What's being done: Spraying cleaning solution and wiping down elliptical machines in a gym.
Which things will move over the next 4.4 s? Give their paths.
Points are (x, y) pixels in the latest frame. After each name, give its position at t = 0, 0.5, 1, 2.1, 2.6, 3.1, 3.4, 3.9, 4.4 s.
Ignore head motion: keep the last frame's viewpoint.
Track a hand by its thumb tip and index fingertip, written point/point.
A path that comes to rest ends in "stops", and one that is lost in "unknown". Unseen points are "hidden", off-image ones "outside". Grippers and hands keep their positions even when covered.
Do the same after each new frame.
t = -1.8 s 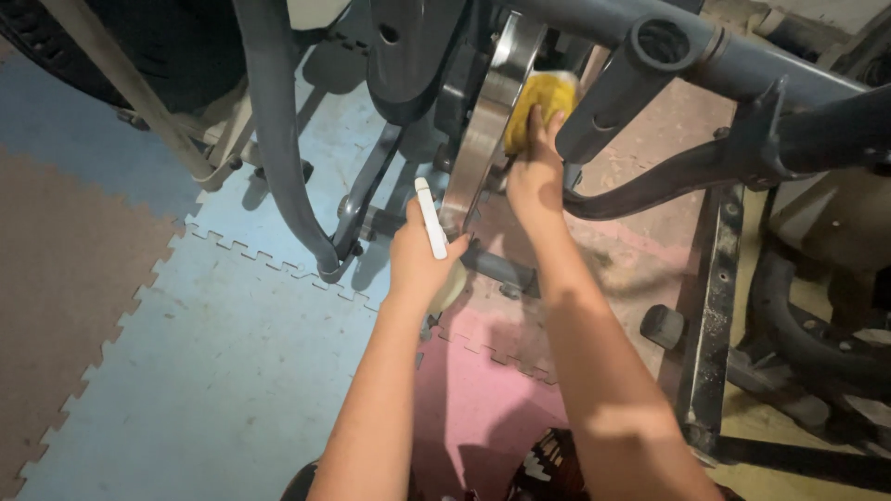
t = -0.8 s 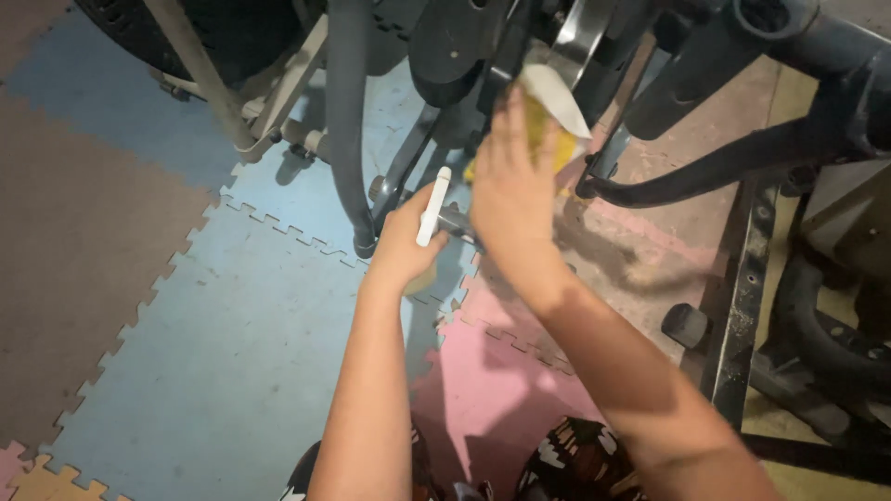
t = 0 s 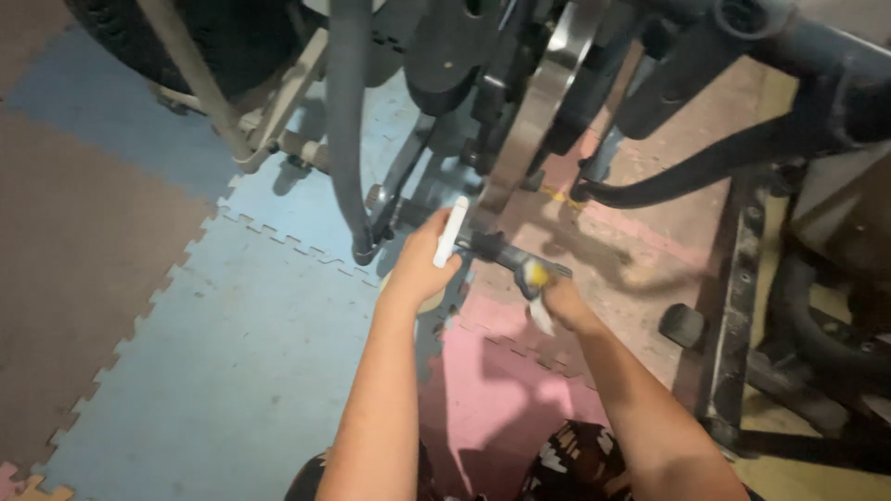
spray bottle with white trigger head: (440, 253) (464, 247) (456, 254) (441, 253) (422, 257) (484, 247) (504, 269) outside hidden
yellow, white and blue cleaning cloth: (536, 285) (495, 241) (539, 243) (514, 241) (449, 203) (558, 274) (556, 241) (472, 392) outside
left hand: (454, 255)/(454, 207) (477, 248)/(467, 195) (470, 256)/(468, 211) (455, 254)/(448, 211) (433, 260)/(426, 222) (499, 252)/(516, 219) (527, 251)/(531, 223) outside unknown
right hand: (537, 287)/(531, 272) (507, 248)/(508, 219) (518, 257)/(522, 228) (493, 253)/(503, 225) (460, 224)/(442, 208) (579, 288)/(555, 274) (581, 251)/(560, 240) (535, 378)/(484, 387) unknown

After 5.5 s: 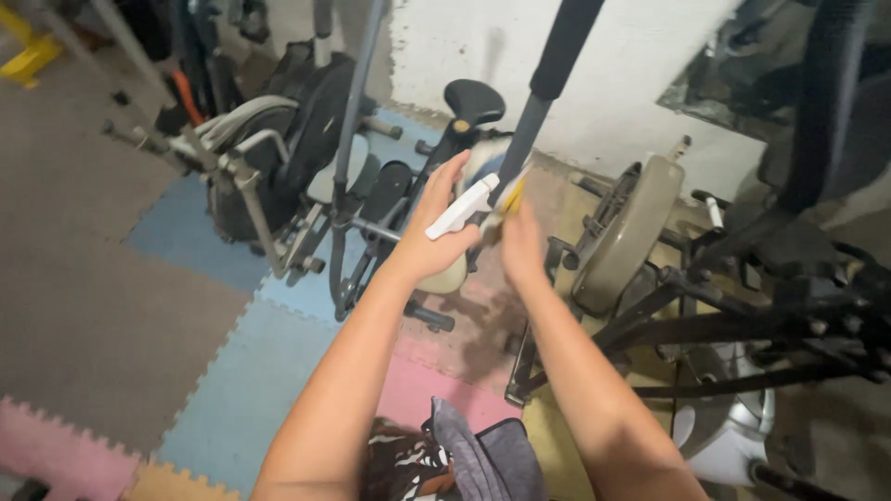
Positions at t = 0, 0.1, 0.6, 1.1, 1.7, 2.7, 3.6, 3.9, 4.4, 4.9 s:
spray bottle with white trigger head: (451, 234) (460, 229) (476, 265) (477, 344) (578, 399) (731, 123) (820, 99) (823, 113) (820, 106) (817, 96)
yellow, white and blue cleaning cloth: (498, 174) (501, 208) (527, 266) (534, 334) (652, 393) outside outside outside outside outside
left hand: (471, 227)/(465, 154) (479, 227)/(480, 150) (493, 278)/(513, 199) (493, 355)/(517, 320) (605, 412)/(603, 400) (760, 111)/(800, 49) (871, 87)/outside (870, 106)/outside (878, 89)/outside (860, 93)/outside
right hand: (507, 216)/(500, 196) (513, 232)/(502, 212) (526, 284)/(522, 263) (525, 366)/(529, 339) (656, 421)/(645, 398) outside outside outside outside outside

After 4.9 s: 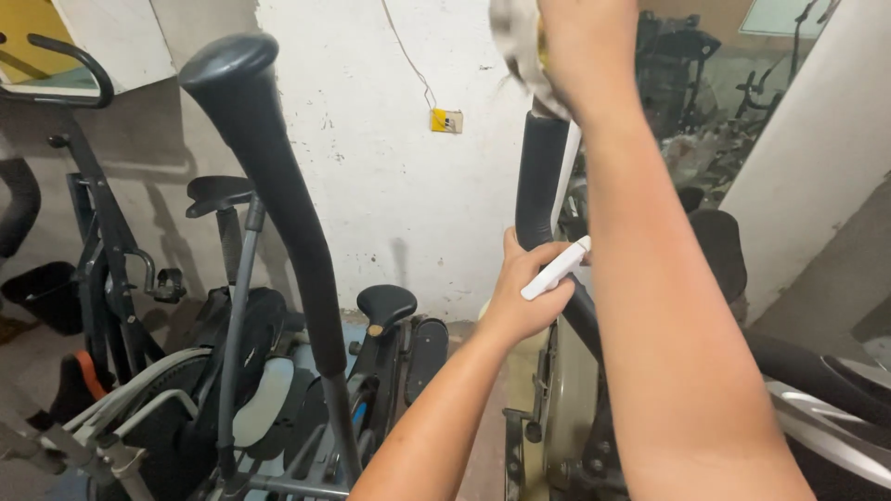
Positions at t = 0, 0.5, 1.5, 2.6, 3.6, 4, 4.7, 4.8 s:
spray bottle with white trigger head: (540, 288) (544, 290) (539, 423) (558, 489) (557, 488) (552, 490) (542, 490) (541, 492)
yellow, white and blue cleaning cloth: (526, 49) (541, 98) (602, 271) (631, 396) (605, 421) (611, 432) (645, 464) (646, 467)
left hand: (564, 281)/(585, 260) (563, 280)/(583, 260) (560, 425)/(581, 399) outside/(604, 476) outside/(596, 487) outside/(590, 490) outside/(577, 492) outside/(576, 490)
right hand: outside (529, 92)/(530, 92) (568, 311)/(616, 269) (607, 396)/(643, 390) (603, 393)/(603, 392) (646, 419)/(621, 404) (631, 476)/(617, 443) (625, 468)/(614, 450)

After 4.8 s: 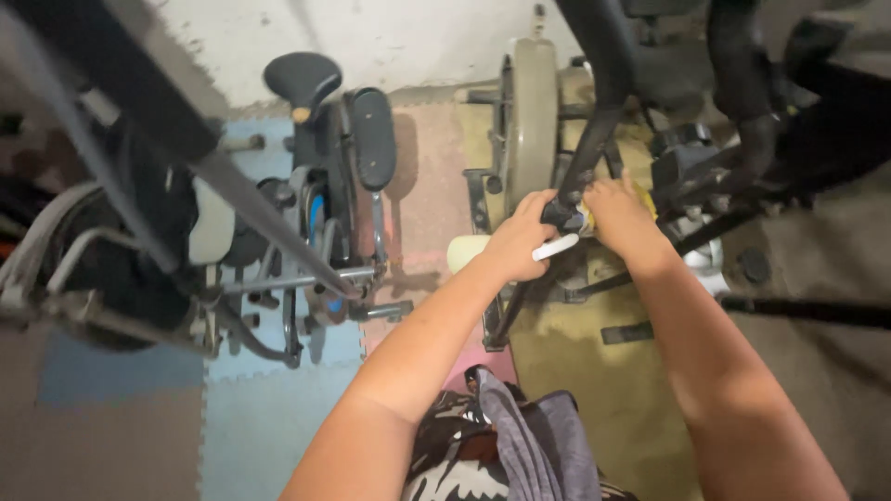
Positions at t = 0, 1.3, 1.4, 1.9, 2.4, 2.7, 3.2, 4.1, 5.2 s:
spray bottle with white trigger head: (521, 252) (522, 247) (521, 247) (527, 252) (531, 261) (520, 258) (493, 269) (527, 228) (523, 233)
yellow, white and blue cleaning cloth: (615, 206) (624, 209) (624, 206) (591, 219) (621, 215) (622, 198) (572, 182) (541, 241) (551, 245)
left hand: (542, 258)/(554, 243) (543, 252)/(557, 235) (542, 253)/(557, 236) (549, 256)/(564, 234) (551, 265)/(568, 247) (534, 261)/(558, 239) (511, 272)/(522, 246) (549, 227)/(561, 190) (546, 232)/(559, 196)
right hand: (596, 211)/(585, 197) (582, 194)/(585, 178) (576, 193)/(580, 185) (572, 223)/(575, 213) (607, 245)/(599, 206) (611, 228)/(621, 194) (542, 223)/(541, 198) (578, 216)/(545, 209) (532, 237)/(555, 209)

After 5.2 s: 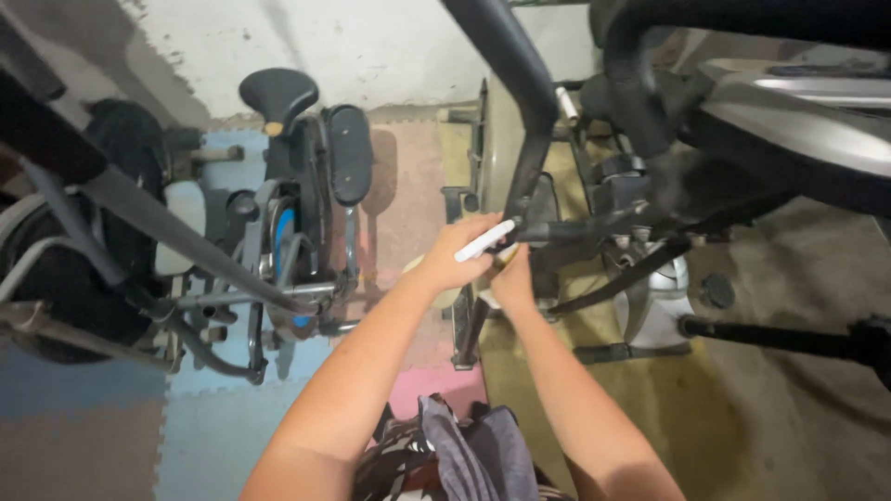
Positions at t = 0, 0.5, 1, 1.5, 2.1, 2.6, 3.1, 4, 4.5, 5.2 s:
spray bottle with white trigger head: (464, 256) (458, 254) (465, 247) (463, 253) (470, 250) (469, 251) (473, 249) (547, 262) (636, 283) (616, 280)
yellow, white and blue cleaning cloth: (501, 267) (490, 277) (501, 266) (533, 238) (538, 226) (546, 234) (560, 222) (663, 238) (746, 200) (767, 221)
left hand: (485, 256)/(499, 221) (478, 255)/(494, 226) (486, 247)/(501, 226) (482, 253)/(497, 229) (489, 249)/(503, 230) (489, 250)/(504, 229) (494, 250)/(506, 228) (577, 269)/(599, 238) (676, 290)/(705, 252) (655, 274)/(673, 246)
right hand: (483, 259)/(506, 233) (473, 254)/(482, 223) (494, 252)/(506, 241) (542, 246)/(548, 218) (557, 250)/(546, 204) (542, 246)/(543, 226) (558, 257)/(553, 214) (666, 282)/(668, 226) (704, 259)/(735, 216) (745, 277)/(748, 226)

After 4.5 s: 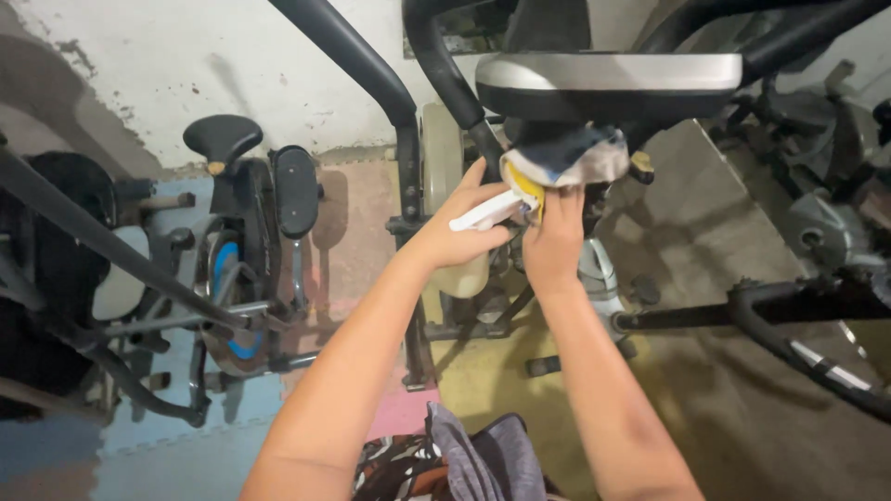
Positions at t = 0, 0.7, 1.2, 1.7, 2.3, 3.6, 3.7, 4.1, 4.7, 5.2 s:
spray bottle with white trigger head: (473, 234) (469, 239) (472, 228) (493, 226) (509, 225) (546, 233) (575, 239) (602, 221) (609, 211) (609, 211)
yellow, white and blue cleaning cloth: (560, 164) (566, 174) (630, 152) (567, 189) (684, 44) (612, 205) (706, 158) (728, 18) (728, 100) (615, 154)
left hand: (504, 236)/(522, 203) (498, 231)/(510, 206) (495, 233)/(514, 203) (520, 227)/(527, 192) (527, 218)/(532, 193) (560, 223)/(554, 186) (592, 223)/(590, 183) (624, 213)/(635, 166) (626, 199)/(625, 176) (625, 192)/(620, 174)
right hand: (544, 220)/(551, 177) (564, 224)/(551, 179) (621, 207)/(631, 140) (569, 244)/(555, 204) (641, 121)/(665, 48) (622, 221)/(612, 188) (696, 183)/(695, 145) (674, 92)/(700, 33) (727, 129)/(773, 71) (603, 171)/(596, 171)

